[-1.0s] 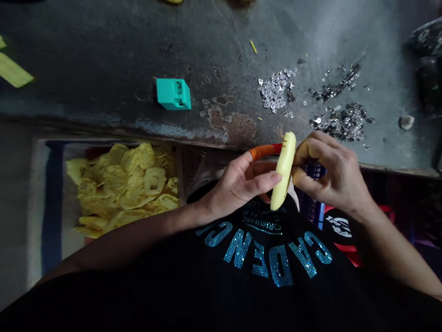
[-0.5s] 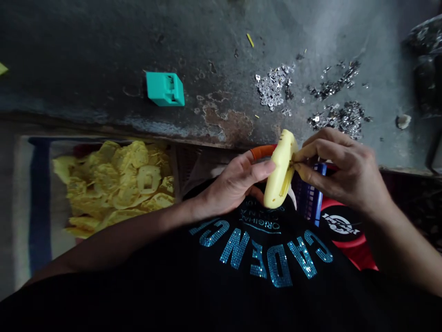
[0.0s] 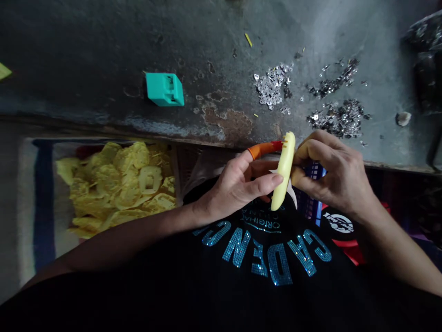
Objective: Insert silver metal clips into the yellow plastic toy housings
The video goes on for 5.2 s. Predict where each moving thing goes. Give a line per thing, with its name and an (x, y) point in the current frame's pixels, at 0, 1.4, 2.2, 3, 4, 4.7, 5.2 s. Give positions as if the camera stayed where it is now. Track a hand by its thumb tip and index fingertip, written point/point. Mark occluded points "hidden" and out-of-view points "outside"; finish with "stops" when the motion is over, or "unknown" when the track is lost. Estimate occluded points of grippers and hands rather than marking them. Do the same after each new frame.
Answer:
yellow plastic toy housing: (283, 172) (277, 178) (276, 175) (276, 168) (228, 116) (234, 138) (260, 165)
silver metal clip: hidden hidden hidden hidden (288, 143) (279, 135) (274, 152)
left hand: (284, 176)/(285, 149) (271, 157)/(287, 163) (271, 153)/(290, 163) (272, 156)/(278, 153) (220, 138)/(207, 82) (220, 125)/(246, 123) (247, 143)/(275, 151)
right hand: (291, 168)/(297, 170) (295, 171)/(300, 173) (290, 167)/(294, 168) (289, 168)/(289, 168) (294, 144)/(289, 144) (282, 140)/(280, 138) (281, 157)/(268, 157)

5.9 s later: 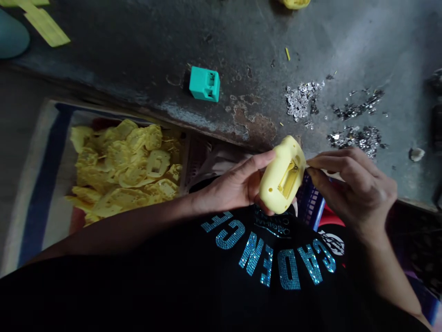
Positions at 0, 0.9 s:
yellow plastic toy housing: (282, 175) (292, 181)
left hand: (278, 152)/(298, 170) (291, 193)/(300, 160)
right hand: (310, 171)/(301, 168) (294, 177)/(300, 145)

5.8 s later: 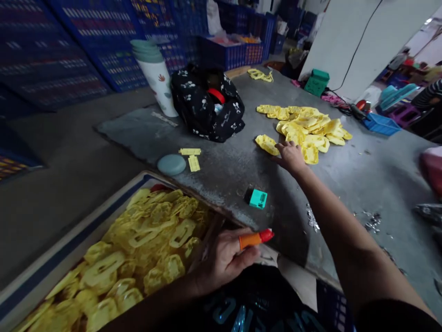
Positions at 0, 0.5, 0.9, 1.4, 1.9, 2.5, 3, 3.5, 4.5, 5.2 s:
yellow plastic toy housing: (268, 145) (293, 228) (304, 307) (327, 293) (332, 297) (328, 306) (332, 311) (334, 313) (295, 236) (307, 263)
silver metal clip: hidden hidden (406, 294) (406, 294) (384, 291) (350, 287) (351, 290) hidden hidden hidden
silver metal clip: hidden hidden hidden hidden hidden hidden hidden hidden (320, 229) (320, 260)
left hand: (254, 250)/(257, 250) (256, 213)/(271, 205) (314, 305)/(299, 305) (329, 275)/(335, 268) (341, 266)/(347, 295) (337, 274)/(343, 297) (341, 276)/(350, 294) outside/(346, 290) (292, 251)/(296, 219) (303, 254)/(306, 237)
right hand: (266, 150)/(275, 153) (308, 239)/(311, 242) (329, 330)/outside (412, 305)/(406, 299) unknown

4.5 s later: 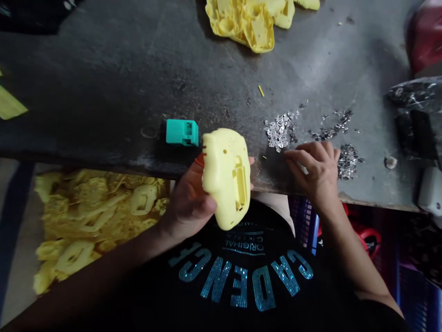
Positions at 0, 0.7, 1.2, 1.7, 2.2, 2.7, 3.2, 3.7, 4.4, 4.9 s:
yellow plastic toy housing: (227, 177) (263, 197) (273, 210) (281, 217) (285, 216) (283, 217) (281, 215) (287, 221) (281, 203) (261, 169)
silver metal clip: (282, 153) (279, 188) (292, 204) (296, 208) (300, 207) (297, 201) (298, 201) hidden hidden hidden
left hand: (213, 205)/(234, 151) (251, 192)/(264, 167) (268, 198)/(284, 184) (277, 203)/(297, 201) (283, 203)/(300, 198) (277, 200)/(295, 200) (282, 199)/(298, 195) (292, 226)/(294, 195) (280, 205)/(284, 186) (252, 165)/(267, 145)
right hand: (288, 157)/(285, 158) (283, 189)/(289, 196) (296, 207)/(296, 210) (301, 210)/(298, 209) (299, 210)/(308, 201) (303, 200)/(308, 197) (303, 201)/(313, 204) (291, 213)/(298, 189) (294, 194)/(301, 171) (308, 132)/(307, 134)

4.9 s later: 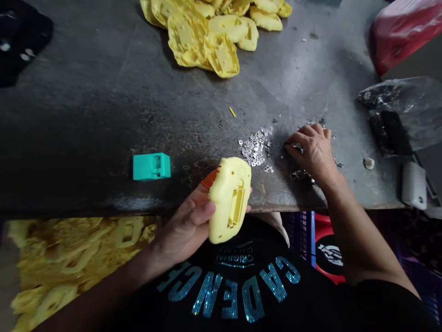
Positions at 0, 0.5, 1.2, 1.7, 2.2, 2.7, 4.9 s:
yellow plastic toy housing: (229, 199) (230, 208) (227, 210) (242, 221) (250, 225) (252, 231) hidden
silver metal clip: hidden (293, 166) (283, 181) (269, 205) (261, 214) hidden hidden
left hand: (215, 200)/(237, 171) (210, 203)/(240, 188) (201, 208)/(236, 187) (226, 207)/(255, 204) (239, 209)/(268, 195) (238, 220)/(268, 206) unknown
right hand: (286, 145)/(285, 146) (291, 163)/(292, 166) (284, 181)/(282, 183) (270, 209)/(267, 208) (268, 216)/(260, 223) (277, 217)/(269, 214) outside

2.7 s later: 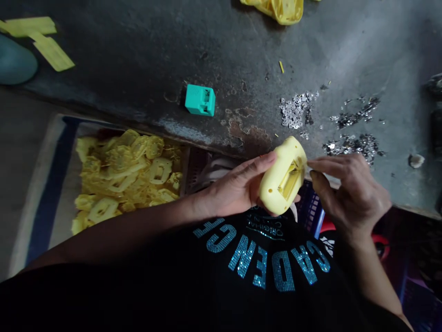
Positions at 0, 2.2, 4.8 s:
pile of yellow plastic housings: (278, 9) outside (256, 45)
right hand: (307, 173)/(306, 162) outside (323, 202)/(317, 186)

